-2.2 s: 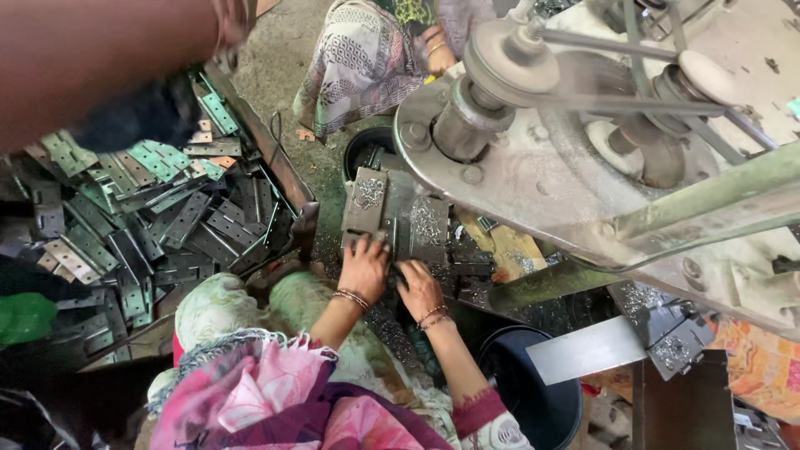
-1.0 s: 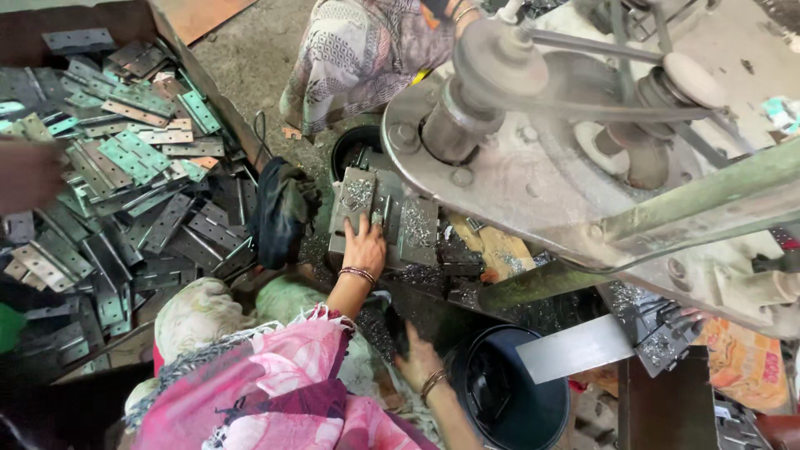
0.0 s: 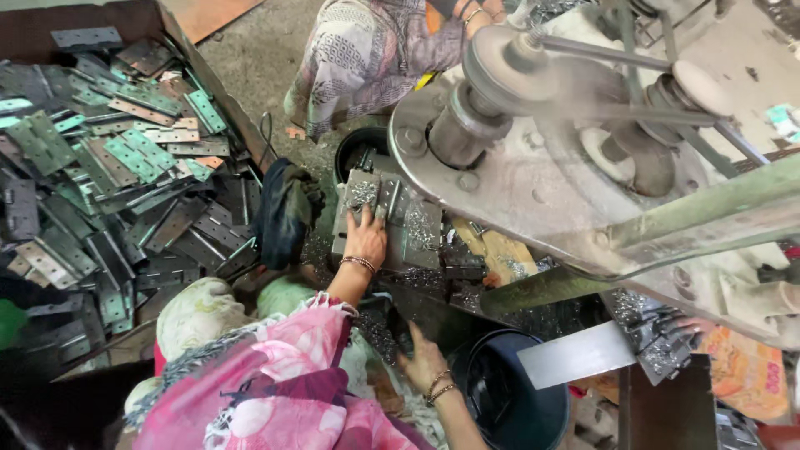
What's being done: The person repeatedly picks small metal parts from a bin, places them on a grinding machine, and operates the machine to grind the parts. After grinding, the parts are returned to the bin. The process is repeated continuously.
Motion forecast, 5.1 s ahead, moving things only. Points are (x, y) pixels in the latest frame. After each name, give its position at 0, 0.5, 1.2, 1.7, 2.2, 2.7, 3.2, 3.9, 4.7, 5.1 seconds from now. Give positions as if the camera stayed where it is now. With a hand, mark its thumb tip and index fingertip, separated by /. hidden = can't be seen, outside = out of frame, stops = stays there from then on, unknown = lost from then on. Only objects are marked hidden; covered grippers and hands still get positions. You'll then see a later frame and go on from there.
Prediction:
machine lever with dark green grip: (400, 331) (392, 334) (403, 312) (395, 302) (398, 312) (401, 317) (410, 327) stops
left hand: (384, 234)/(381, 225) (385, 233)/(383, 226) (289, 269)/(283, 239) (188, 332)/(172, 299) (157, 374)/(135, 357) (173, 374)/(152, 359) (175, 359)/(156, 342) (169, 327)/(164, 316) (147, 297)/(156, 287) (144, 299)/(151, 287)
right hand: (400, 359)/(413, 323) (392, 353)/(407, 318) (406, 333)/(413, 299) (395, 320)/(405, 288) (397, 336)/(411, 293) (399, 336)/(411, 297) (305, 284)/(299, 261) (199, 247)/(207, 245) (215, 241)/(224, 259) (210, 242)/(217, 255)

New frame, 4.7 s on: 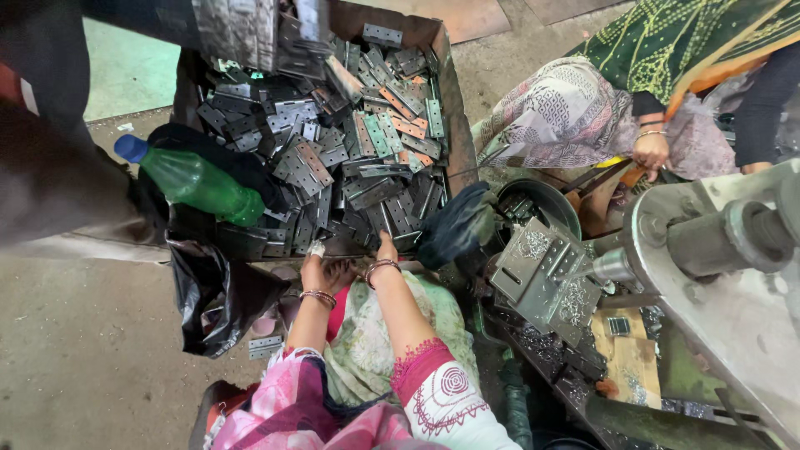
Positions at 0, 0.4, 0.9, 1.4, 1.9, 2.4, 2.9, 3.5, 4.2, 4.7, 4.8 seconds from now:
left hand: (320, 241)/(326, 236) (318, 242)/(325, 234) (318, 243)/(321, 234) (320, 240)/(326, 237) (321, 237)/(325, 233) (327, 242)/(321, 238) (320, 243)/(306, 229) (308, 244)/(309, 217) (298, 237)/(302, 214) (293, 242)/(292, 219) (293, 242)/(292, 217)
right hand: (384, 222)/(377, 238) (380, 221)/(374, 233) (381, 219)/(374, 230) (384, 216)/(366, 230) (382, 220)/(365, 234) (383, 214)/(357, 234) (363, 218)/(348, 232) (322, 247)/(324, 249) (332, 242)/(336, 239) (332, 237)/(335, 230) (331, 236)/(335, 229)

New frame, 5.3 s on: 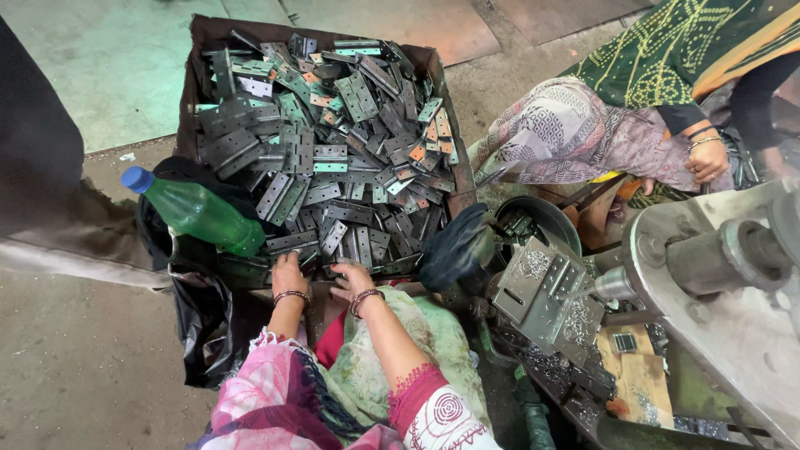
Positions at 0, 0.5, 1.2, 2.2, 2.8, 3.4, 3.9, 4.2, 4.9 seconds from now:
steel hinge with holes: hidden hidden hidden (306, 224) (308, 261) stops
left hand: (297, 271)/(297, 246) (296, 269)/(297, 244) (296, 261)/(283, 243) (307, 221)/(292, 209) (308, 255)/(293, 243) (303, 255)/(287, 247) (303, 255)/(287, 247) (303, 256)/(287, 248) (301, 257)/(282, 251)

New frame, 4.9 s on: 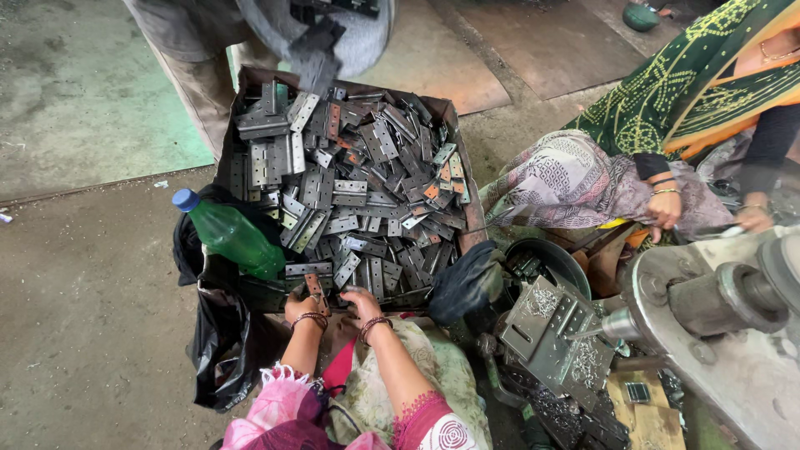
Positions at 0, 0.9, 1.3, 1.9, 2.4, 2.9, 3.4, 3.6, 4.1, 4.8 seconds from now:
steel hinge with holes: (316, 292) (312, 291) (314, 292) (314, 292) (313, 290) (309, 287) (375, 295) (442, 332) (503, 403) (508, 405)
left hand: (316, 289)/(298, 283) (311, 279)/(299, 283) (312, 285)/(299, 285) (314, 281)/(300, 285) (315, 288)/(299, 285) (309, 288)/(296, 267) (370, 314)/(368, 284) (435, 339)/(434, 307) (480, 403)/(500, 366) (482, 386)/(496, 356)
right hand: (342, 292)/(344, 284) (341, 292)/(345, 283) (340, 293)/(344, 284) (341, 293)/(344, 284) (340, 293)/(342, 285) (332, 299)/(337, 288) (374, 335)/(396, 298) (442, 365)/(457, 338) (502, 440)/(522, 415) (525, 434)/(523, 422)

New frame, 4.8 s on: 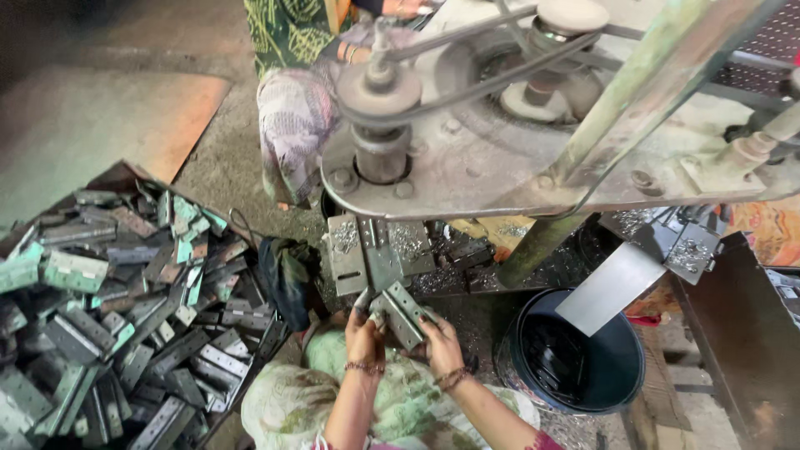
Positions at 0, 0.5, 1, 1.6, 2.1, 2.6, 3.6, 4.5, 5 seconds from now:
steel hinge with holes: (402, 314) (389, 281) (386, 259) (387, 253) (385, 247) (382, 243) (382, 234) (381, 237) (392, 279)
machine lever with dark green grip: (465, 360) (465, 360) (439, 331) (438, 346) (438, 355) (436, 358) (439, 359) (436, 345) (431, 335)
left hand: (377, 323)/(367, 292) (369, 300)/(354, 281) (389, 288)/(384, 278) (397, 285)/(388, 279) (397, 289)/(390, 283) (395, 288)/(390, 287) (387, 265)/(385, 260) (382, 254)/(379, 246) (393, 312)/(388, 302)
right hand: (425, 319)/(421, 311) (407, 310)/(411, 298) (437, 339)/(431, 306) (449, 371)/(449, 329) (448, 374)/(448, 335) (439, 372)/(441, 336) (438, 370)/(438, 333) (450, 368)/(450, 330) (442, 357)/(445, 319)

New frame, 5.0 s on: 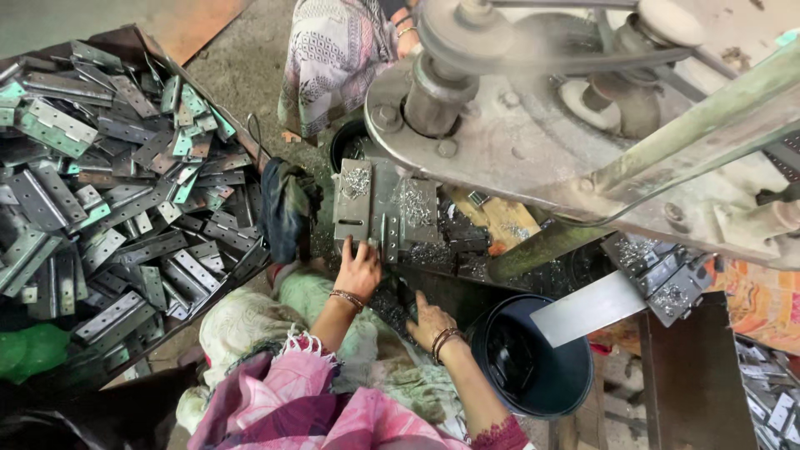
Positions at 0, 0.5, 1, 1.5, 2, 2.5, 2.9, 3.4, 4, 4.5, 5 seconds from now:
steel hinge with holes: (384, 238) (412, 241) (387, 225) (389, 206) (389, 195) (391, 196) (388, 189) (389, 188) (394, 178) hidden hidden
machine lever with dark green grip: (406, 301) (429, 322) (429, 322) (404, 318) (410, 316) (413, 309) (413, 312) (408, 324) (408, 319) (420, 288) (428, 288)
left hand: (376, 269)/(373, 258) (385, 243)/(384, 234) (385, 255)/(379, 236) (392, 242)/(387, 236) (389, 228)/(386, 221) (388, 225)/(384, 217) (387, 227)/(383, 216) (385, 228)/(382, 215) (389, 218)/(387, 206) (272, 233)/(268, 216) (189, 270)/(149, 265)
right hand: (409, 325)/(422, 290) (423, 254)/(431, 242) (403, 267)/(399, 245) (402, 332)/(418, 297) (411, 337)/(424, 301) (415, 333)/(427, 299) (416, 333)/(426, 297) (410, 339)/(422, 305) (406, 334)/(418, 300) (424, 308)/(435, 271) (431, 309)/(439, 271)

